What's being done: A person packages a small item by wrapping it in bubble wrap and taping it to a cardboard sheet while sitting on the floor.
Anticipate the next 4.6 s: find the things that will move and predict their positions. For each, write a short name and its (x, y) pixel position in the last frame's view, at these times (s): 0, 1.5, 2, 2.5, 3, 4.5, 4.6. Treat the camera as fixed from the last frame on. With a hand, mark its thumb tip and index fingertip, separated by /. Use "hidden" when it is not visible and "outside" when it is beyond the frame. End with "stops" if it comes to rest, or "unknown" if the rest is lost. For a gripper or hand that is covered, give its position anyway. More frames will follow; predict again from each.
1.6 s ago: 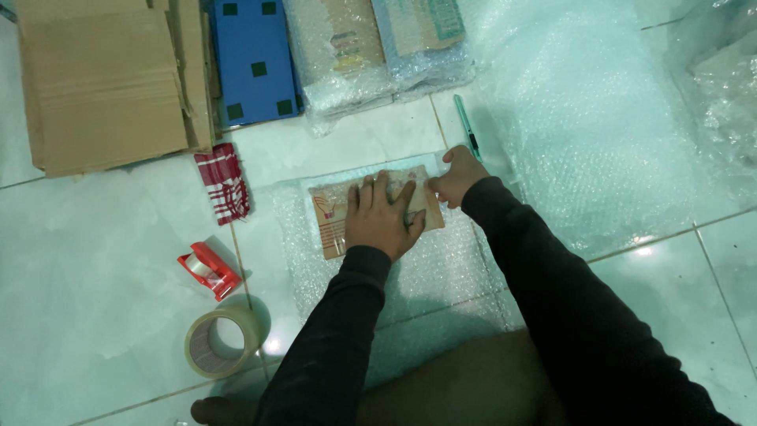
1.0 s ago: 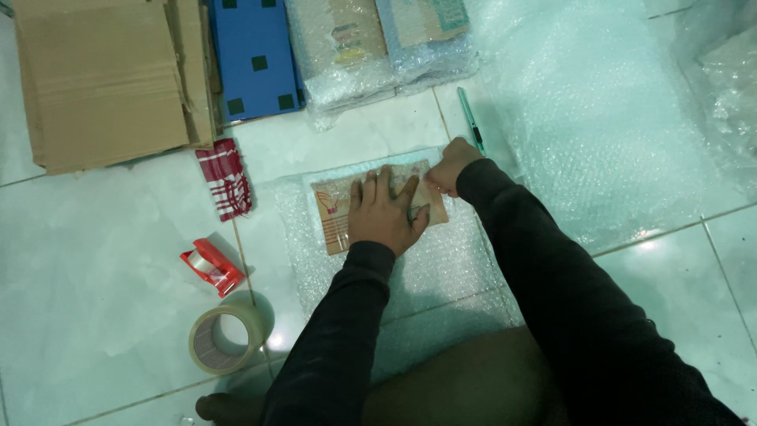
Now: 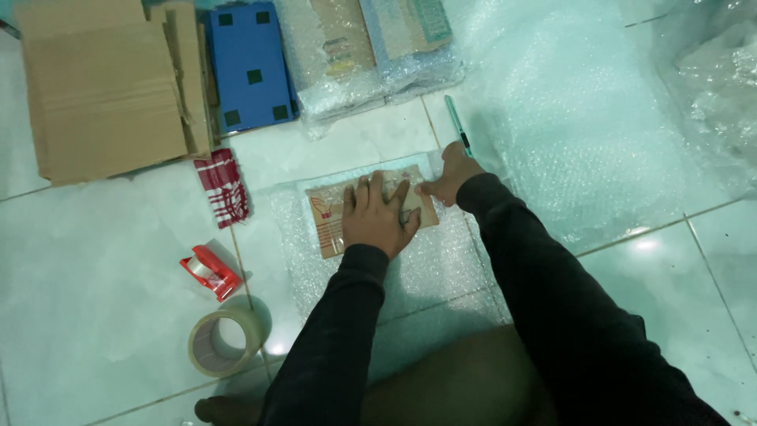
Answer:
red tape dispenser: (211, 272) (229, 279) (284, 355) (319, 314) (309, 291) (311, 278) (314, 279)
left hand: (416, 208)/(405, 180) (218, 257)/(202, 246) (277, 336)/(235, 303) (296, 310)/(291, 265) (281, 274)/(283, 245) (326, 299)/(267, 238) (332, 302)/(266, 239)
right hand: (420, 185)/(447, 164) (338, 336)/(346, 308) (308, 383)/(321, 342) (345, 327)/(344, 322) (334, 320)/(340, 322) (352, 312)/(356, 327) (353, 310)/(354, 323)

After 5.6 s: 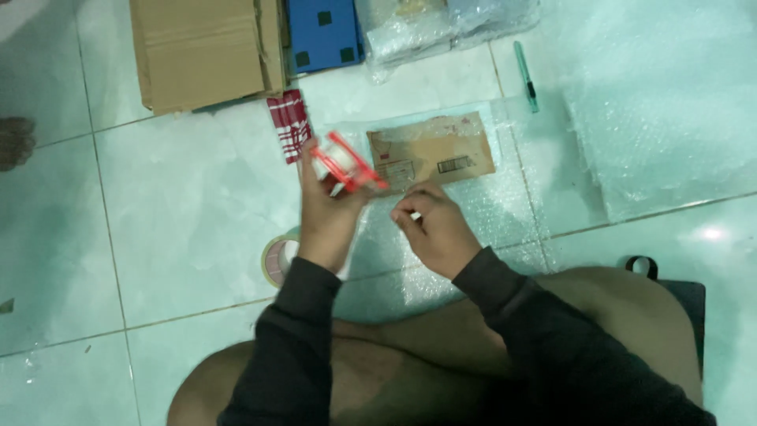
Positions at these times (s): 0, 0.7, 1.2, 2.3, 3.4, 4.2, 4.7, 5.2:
red tape dispenser: (347, 164) (310, 173) (292, 178) stops
left hand: (374, 179)/(314, 139) (315, 166)/(264, 135) (386, 164)/(382, 130) (391, 155)/(387, 132) (393, 163)/(388, 141) (237, 364)/(221, 343) outside (496, 391)/(451, 402)
right hand: (395, 217)/(398, 214) (414, 193)/(422, 178) (428, 168)/(426, 169) (410, 126)/(423, 114) (412, 127)/(448, 120) (579, 262)/(586, 244) (631, 422)/(652, 414) outside

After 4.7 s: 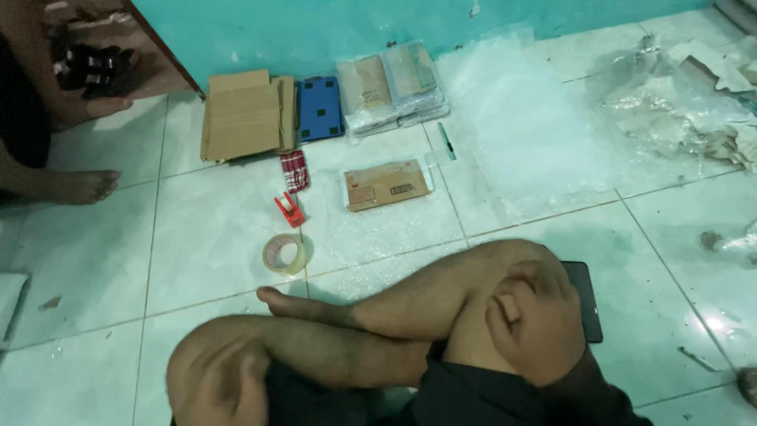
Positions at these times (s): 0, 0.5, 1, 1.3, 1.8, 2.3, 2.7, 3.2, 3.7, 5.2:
small flat cardboard package: (387, 185) (387, 185) (387, 185) (375, 169) (374, 173) (371, 169) (373, 160) (376, 170) (379, 203) (391, 229)
clear bubble wrap sheet: (394, 225) (394, 225) (394, 225) (388, 218) (385, 212) (380, 209) (382, 205) (385, 214) (388, 230) (398, 249)
left hand: (258, 365)/(249, 347) (418, 326)/(389, 352) (369, 285)/(356, 265) (346, 190)/(335, 188) (338, 162)/(327, 144) (339, 162)/(330, 139) (340, 163)/(339, 141) (345, 163)/(343, 157) (350, 200)/(353, 192) (356, 233)/(357, 217)
right hand: (493, 304)/(505, 294) (600, 391)/(627, 360) (434, 191)/(443, 175) (398, 178)/(402, 160) (398, 180)/(394, 140) (397, 178)/(392, 136) (398, 182)/(395, 134) (401, 176)/(399, 144) (408, 182)/(403, 182) (421, 241)/(409, 203)

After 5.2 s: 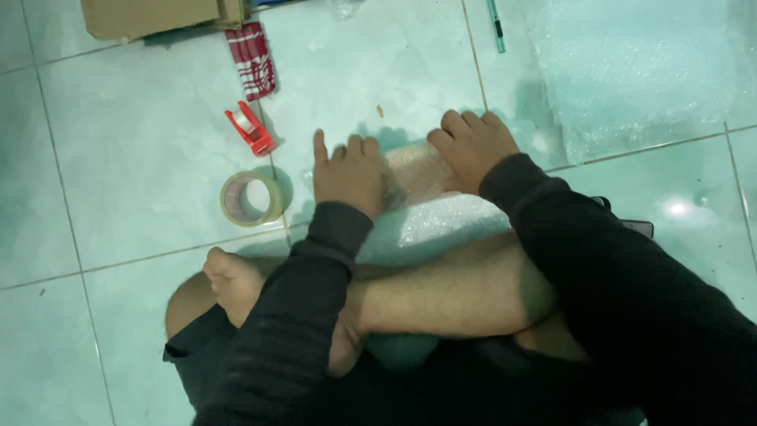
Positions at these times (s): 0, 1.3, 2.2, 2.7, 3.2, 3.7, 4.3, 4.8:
red tape dispenser: (250, 128) (250, 128) (250, 128) (250, 128) (250, 128) (255, 130) (281, 90) (398, 171)
small flat cardboard package: (412, 174) (408, 214) (409, 140) (403, 157) (413, 164) stops
clear bubble wrap sheet: (420, 201) (411, 218) (409, 141) (406, 157) (417, 165) stops
left hand: (362, 177)/(365, 152) (385, 226)/(375, 194) (369, 142)/(371, 153) (370, 197)/(373, 182) (232, 136)/(222, 132) (237, 126)/(235, 127) (264, 90)/(250, 78) (381, 163)/(373, 133)
right hand: (451, 189)/(439, 135) (440, 253)/(420, 200) (439, 134)/(445, 136) (442, 191)/(439, 162) (315, 150)/(314, 132) (255, 149)/(279, 128) (280, 128)/(303, 91) (414, 190)/(416, 187)

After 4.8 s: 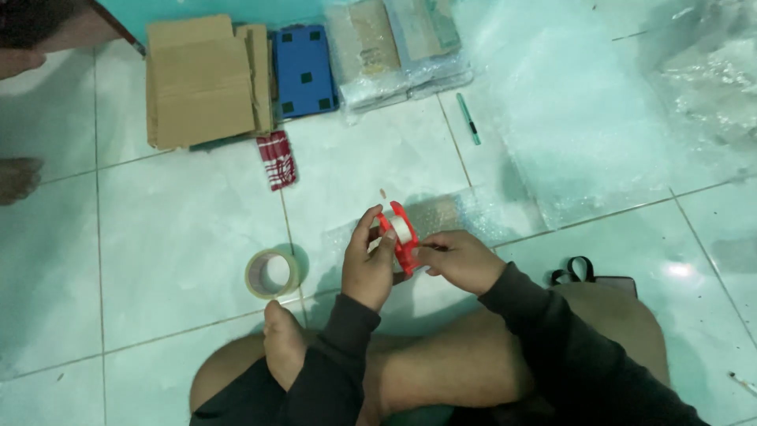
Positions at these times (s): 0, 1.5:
red tape dispenser: (400, 237) (383, 226)
left hand: (386, 230)/(377, 208) (384, 217)/(361, 202)
right hand: (415, 252)/(416, 250) (398, 258)/(402, 261)

